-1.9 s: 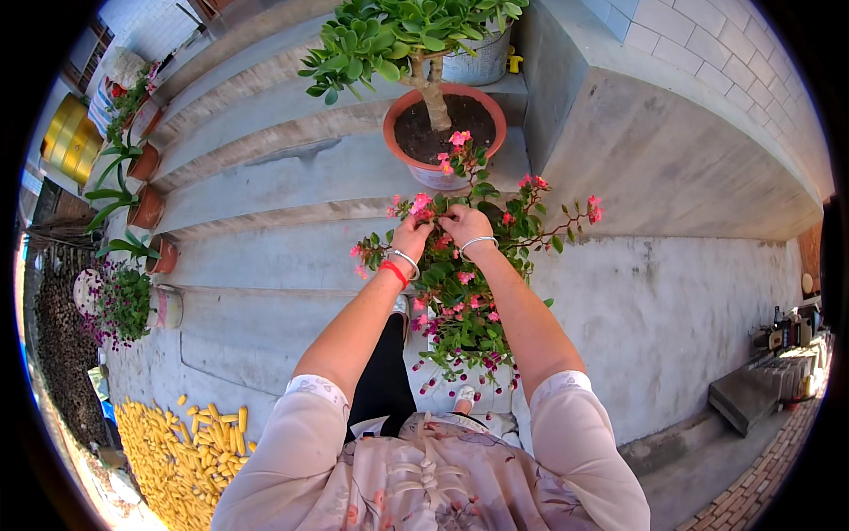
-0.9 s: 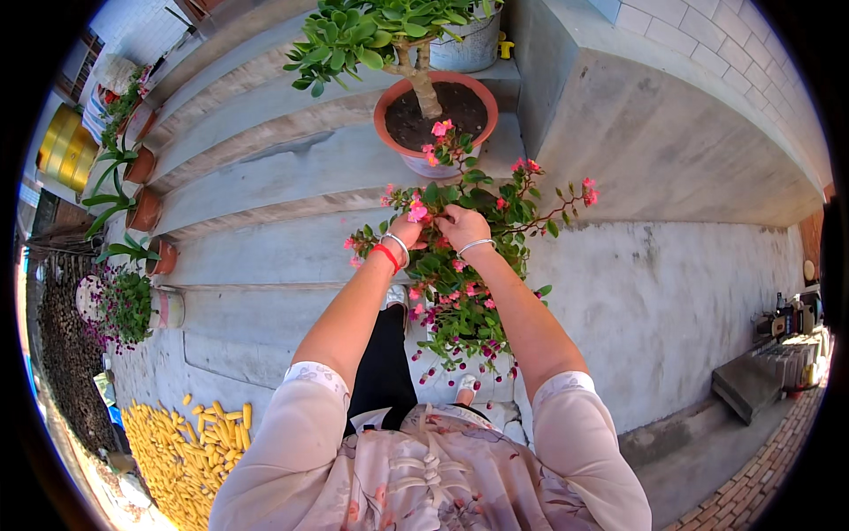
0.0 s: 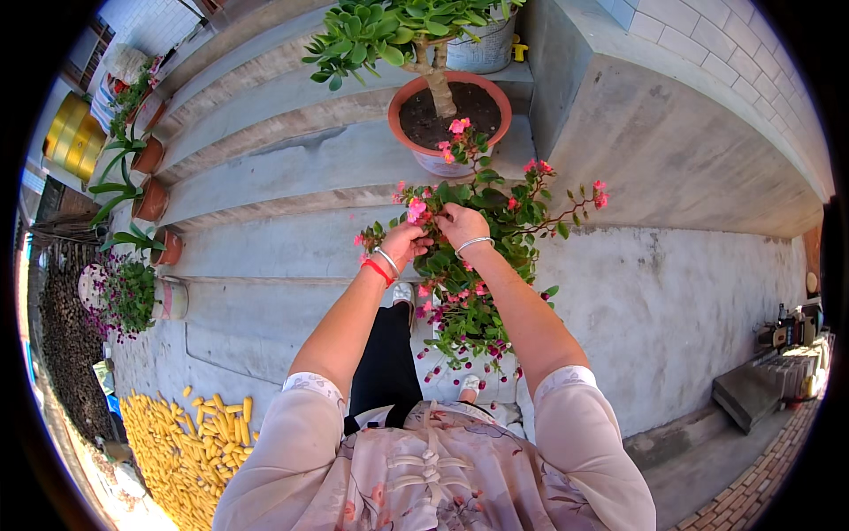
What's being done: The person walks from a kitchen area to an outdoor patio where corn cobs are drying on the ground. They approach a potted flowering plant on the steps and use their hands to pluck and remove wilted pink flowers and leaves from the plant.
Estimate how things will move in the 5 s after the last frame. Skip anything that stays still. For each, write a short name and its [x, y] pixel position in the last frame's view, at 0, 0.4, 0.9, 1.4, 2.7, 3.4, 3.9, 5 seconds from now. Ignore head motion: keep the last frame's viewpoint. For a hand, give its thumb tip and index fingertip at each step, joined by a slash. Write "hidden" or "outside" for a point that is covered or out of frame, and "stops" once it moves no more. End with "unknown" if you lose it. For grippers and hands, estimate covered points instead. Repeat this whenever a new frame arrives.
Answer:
bunch of wilted pink petals: hidden hidden hidden hidden hidden [416, 366] hidden [556, 403]
left hand: [421, 228]/[426, 224] [419, 224]/[425, 224] [437, 248]/[435, 243] [425, 218]/[421, 214] [430, 219]/[431, 214] [412, 352]/[421, 352] [480, 417]/[481, 392] [555, 389]/[565, 385]
right hand: [440, 220]/[447, 218] [442, 219]/[449, 218] [442, 215]/[446, 214] [437, 212]/[439, 211] [450, 216]/[444, 218] [513, 345]/[509, 344] [535, 399]/[531, 387] [568, 385]/[564, 379]

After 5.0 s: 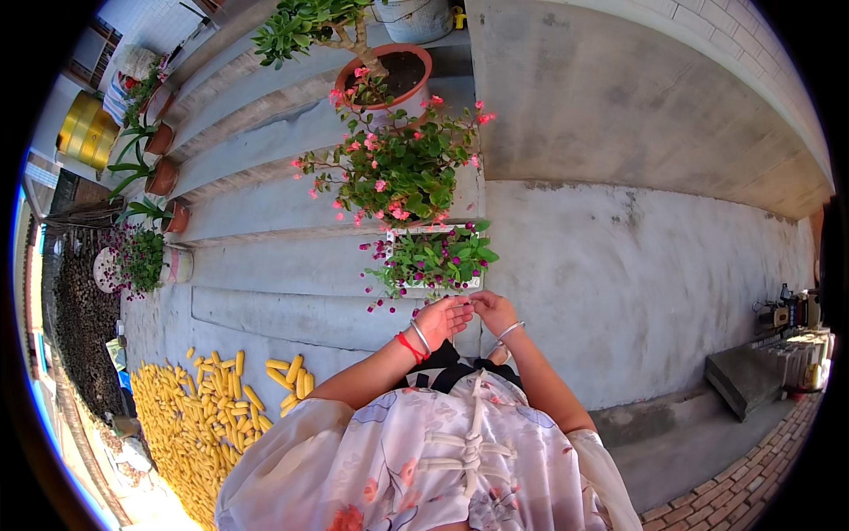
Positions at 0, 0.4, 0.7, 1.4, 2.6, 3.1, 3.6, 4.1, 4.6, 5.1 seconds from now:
bunch of wilted pink petals: [455, 315] [426, 254] hidden hidden hidden [419, 222] [418, 217] [419, 224] [426, 228] [418, 221]
left hand: [452, 298]/[467, 299] [426, 240]/[435, 238] [426, 226]/[431, 225] [433, 218]/[437, 221] [435, 213]/[439, 217] [422, 208]/[425, 214] [416, 204]/[420, 209] [419, 210]/[424, 215] [429, 215]/[434, 219] [416, 209]/[421, 212]
right hand: [475, 302]/[474, 297] [471, 257]/[470, 253] [449, 249]/[448, 248] [442, 229]/[441, 227] [444, 218]/[445, 221] [446, 219]/[450, 225] [444, 219]/[444, 223] [441, 224]/[441, 227] [443, 221]/[442, 225] [450, 225]/[448, 229]

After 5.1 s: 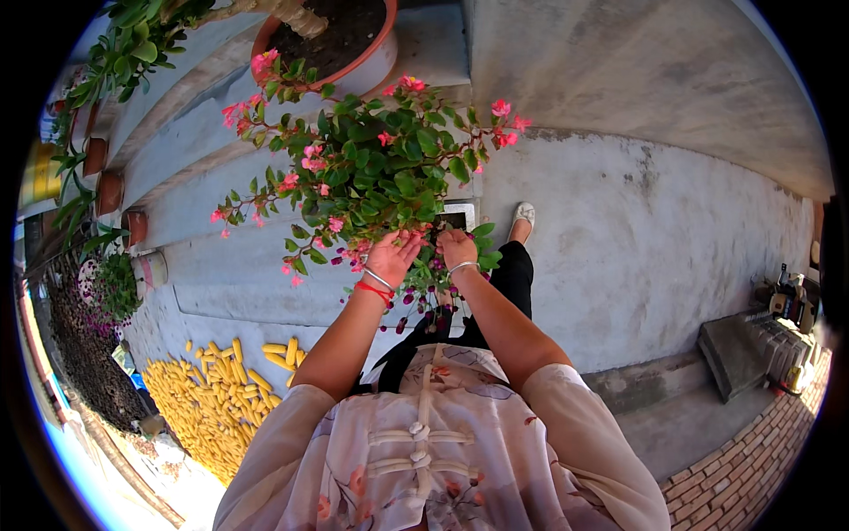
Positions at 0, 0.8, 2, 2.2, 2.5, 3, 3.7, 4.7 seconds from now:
bunch of wilted pink petals: [399, 248] [381, 250] [378, 248] [379, 250] [389, 255] [401, 261] [413, 264] [418, 263]
left hand: [395, 231]/[402, 234] [373, 232]/[381, 232] [364, 239]/[376, 238] [365, 244]/[378, 241] [374, 239]/[387, 241] [400, 244]/[407, 246] [410, 252]/[418, 251] [424, 254]/[428, 253]
right hand: [441, 235]/[439, 236] [436, 212]/[435, 209] [433, 202]/[437, 198] [432, 202]/[436, 197] [446, 202]/[444, 203] [449, 202]/[450, 203] [429, 185]/[436, 182] [428, 192]/[431, 186]

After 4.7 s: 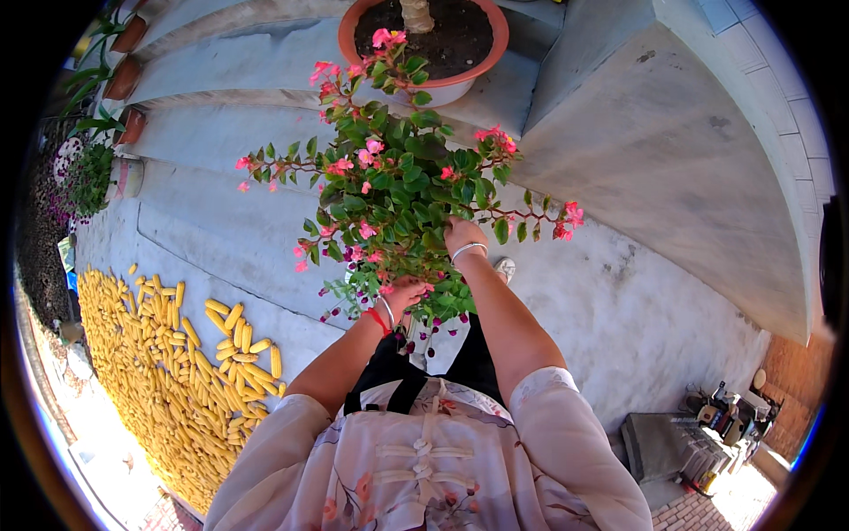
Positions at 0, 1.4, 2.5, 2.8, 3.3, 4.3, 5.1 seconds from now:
bunch of wilted pink petals: [413, 289] [387, 283] [409, 296] [390, 280] hidden hidden hidden
left hand: [422, 283]/[425, 283] [396, 269]/[405, 268] [418, 283]/[424, 281] [396, 270]/[402, 268] [430, 254]/[436, 257] [433, 253]/[438, 255] [410, 290]/[414, 290]
right hand: [448, 228]/[450, 223] [437, 274]/[438, 270] [441, 265]/[439, 270] [450, 290]/[448, 291] [468, 309]/[466, 309] [479, 318]/[474, 316] [521, 253]/[520, 244]

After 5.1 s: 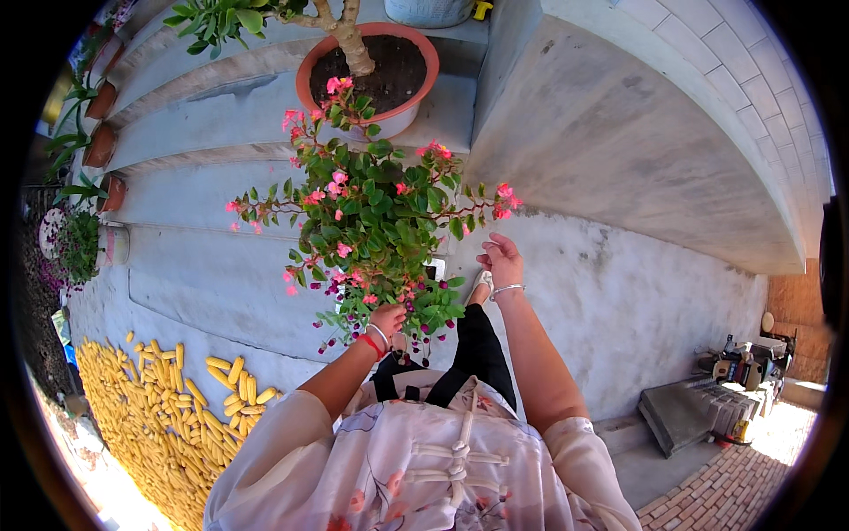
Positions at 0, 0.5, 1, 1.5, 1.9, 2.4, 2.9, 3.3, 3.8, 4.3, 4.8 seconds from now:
left hand: [395, 304]/[399, 305] [406, 260]/[394, 228] [366, 245]/[370, 236] [368, 263]/[371, 252] [378, 280]/[381, 270] [378, 289]/[381, 279] [377, 288]/[379, 278] [381, 291]/[383, 281] [379, 291]/[381, 281] [377, 296]/[379, 283] [373, 288]/[376, 278]
right hand: [485, 247]/[484, 239] [415, 253]/[415, 229] [412, 263]/[410, 245] [414, 231]/[418, 229] [415, 240]/[420, 236] [414, 240]/[418, 240] [413, 242]/[419, 240] [411, 243]/[417, 241] [439, 221]/[441, 219] [432, 182]/[437, 178] [461, 163]/[460, 164]

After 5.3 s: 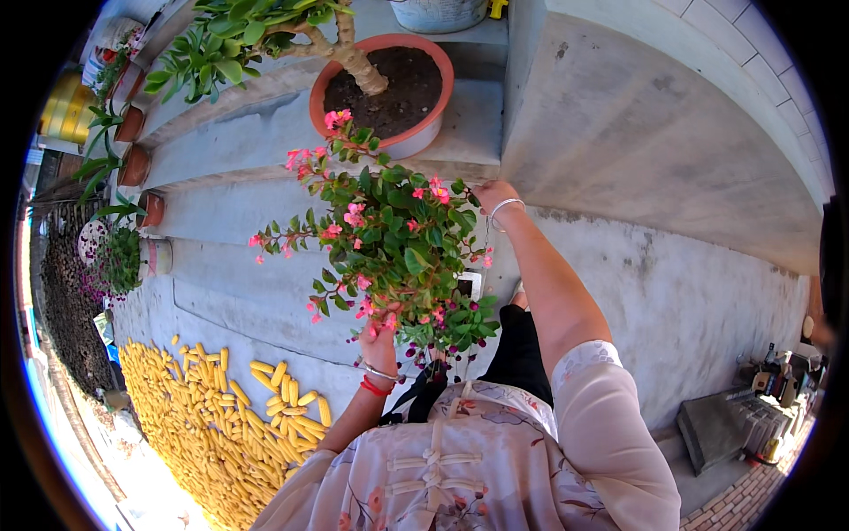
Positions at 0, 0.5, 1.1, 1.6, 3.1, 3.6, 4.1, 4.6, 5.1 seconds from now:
left hand: [391, 317]/[393, 307] [385, 320]/[388, 309] [415, 277]/[420, 264] [372, 340]/[381, 335] [367, 291]/[371, 278] [370, 293]/[374, 278] [374, 297]/[377, 278] [363, 295]/[367, 276] [346, 290]/[352, 274]
right hand: [477, 191]/[482, 193] [471, 189]/[468, 194] [492, 290]/[489, 292] [475, 305]/[475, 312] [374, 301]/[368, 290] [382, 297]/[370, 285] [381, 286]/[382, 277] [386, 275]/[394, 271] [434, 314]/[439, 311]

